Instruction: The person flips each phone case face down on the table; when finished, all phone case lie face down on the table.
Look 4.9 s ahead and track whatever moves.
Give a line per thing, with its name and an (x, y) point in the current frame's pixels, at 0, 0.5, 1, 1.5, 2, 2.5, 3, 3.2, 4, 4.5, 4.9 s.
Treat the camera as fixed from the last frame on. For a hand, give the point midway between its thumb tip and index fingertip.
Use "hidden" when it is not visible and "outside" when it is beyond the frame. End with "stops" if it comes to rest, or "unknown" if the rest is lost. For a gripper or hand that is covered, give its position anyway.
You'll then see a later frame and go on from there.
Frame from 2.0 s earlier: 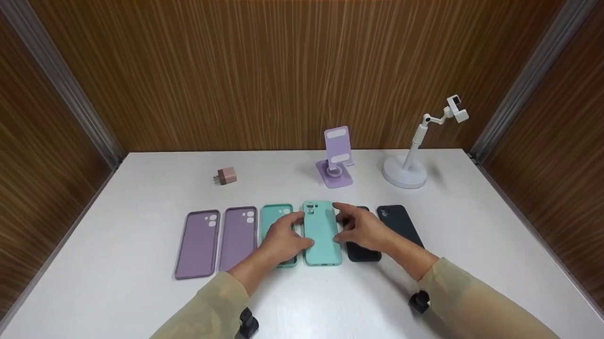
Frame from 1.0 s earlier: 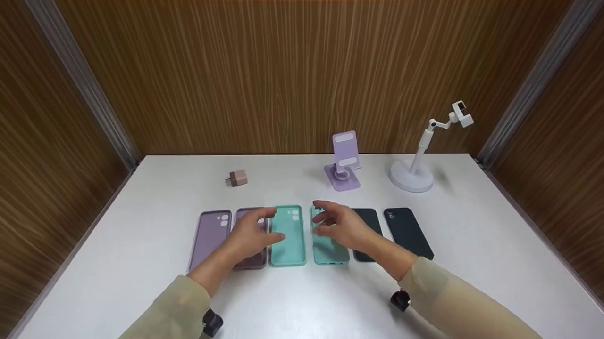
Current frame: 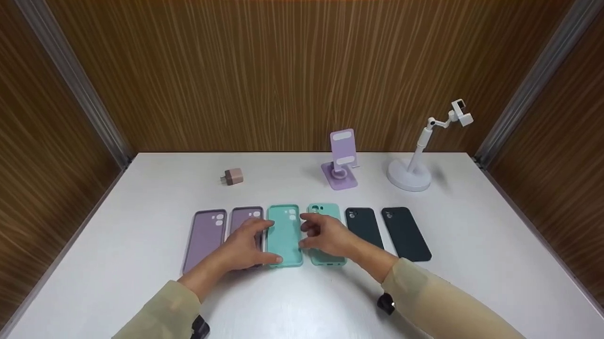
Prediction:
left hand: (283, 237) (284, 241) (284, 241) (284, 241) (283, 233) (303, 235) (303, 236) (303, 238) (297, 227) (296, 225) (294, 223)
right hand: (305, 228) (305, 228) (301, 225) (304, 219) (304, 221) (304, 220) (304, 220) (304, 219) (300, 215) stops

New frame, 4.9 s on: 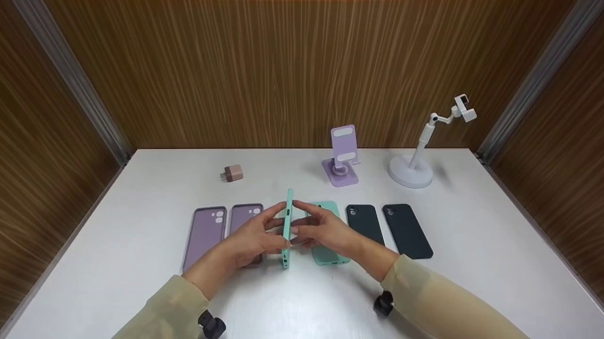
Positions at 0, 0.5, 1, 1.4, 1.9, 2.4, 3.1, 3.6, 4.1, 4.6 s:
left hand: (294, 220) (295, 216) (289, 215) (283, 209) (286, 210) (282, 215) (282, 218) stops
right hand: (297, 212) (296, 214) (296, 214) (299, 213) (310, 209) (307, 208) (308, 214) stops

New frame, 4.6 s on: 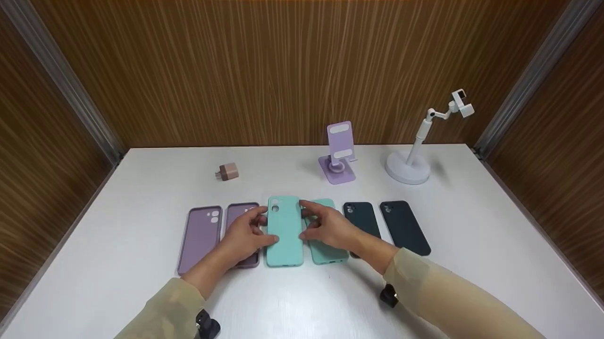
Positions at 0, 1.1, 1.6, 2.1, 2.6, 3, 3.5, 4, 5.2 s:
left hand: (278, 220) (277, 219) (245, 215) (237, 224) (238, 228) stops
right hand: (305, 215) (305, 212) (290, 211) (265, 216) (265, 225) (264, 226) (264, 226) (264, 225) (262, 218)

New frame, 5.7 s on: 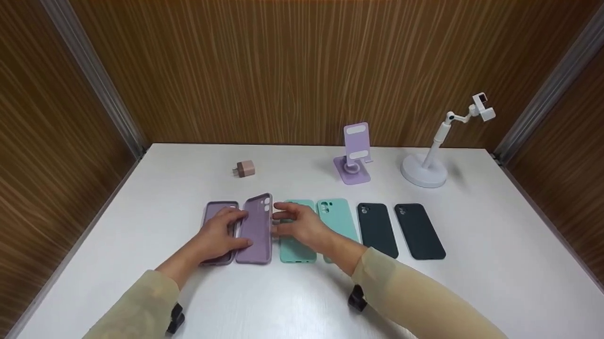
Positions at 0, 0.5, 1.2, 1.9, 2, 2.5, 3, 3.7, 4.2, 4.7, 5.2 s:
left hand: (255, 224) (255, 224) (256, 224) (262, 220) (265, 223) (269, 220) (268, 217) (268, 209) (259, 207) (250, 200) (250, 206)

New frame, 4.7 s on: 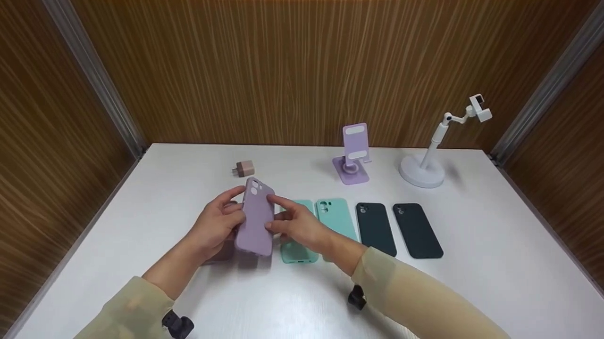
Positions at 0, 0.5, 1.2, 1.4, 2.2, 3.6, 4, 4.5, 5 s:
purple phone case: (255, 218) (259, 221) (258, 225) (258, 226) (258, 228) (258, 230) stops
left hand: (250, 199) (249, 205) (249, 210) (249, 211) (251, 213) (251, 217) (252, 217) (248, 212) (221, 209)
right hand: (272, 207) (277, 206) (278, 209) (278, 211) (280, 216) (279, 218) (279, 218) (280, 214) (265, 209)

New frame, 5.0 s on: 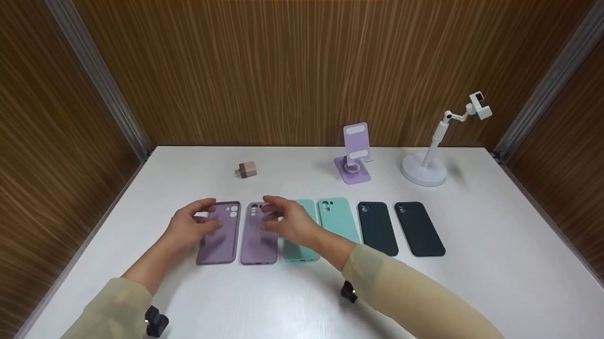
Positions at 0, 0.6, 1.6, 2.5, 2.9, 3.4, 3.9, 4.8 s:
left hand: (224, 209) (219, 215) (220, 221) (220, 221) (219, 221) (220, 221) (229, 215) (238, 213)
right hand: (267, 209) (241, 217) (242, 227) (242, 227) (238, 219) (240, 213) (245, 213) (240, 209)

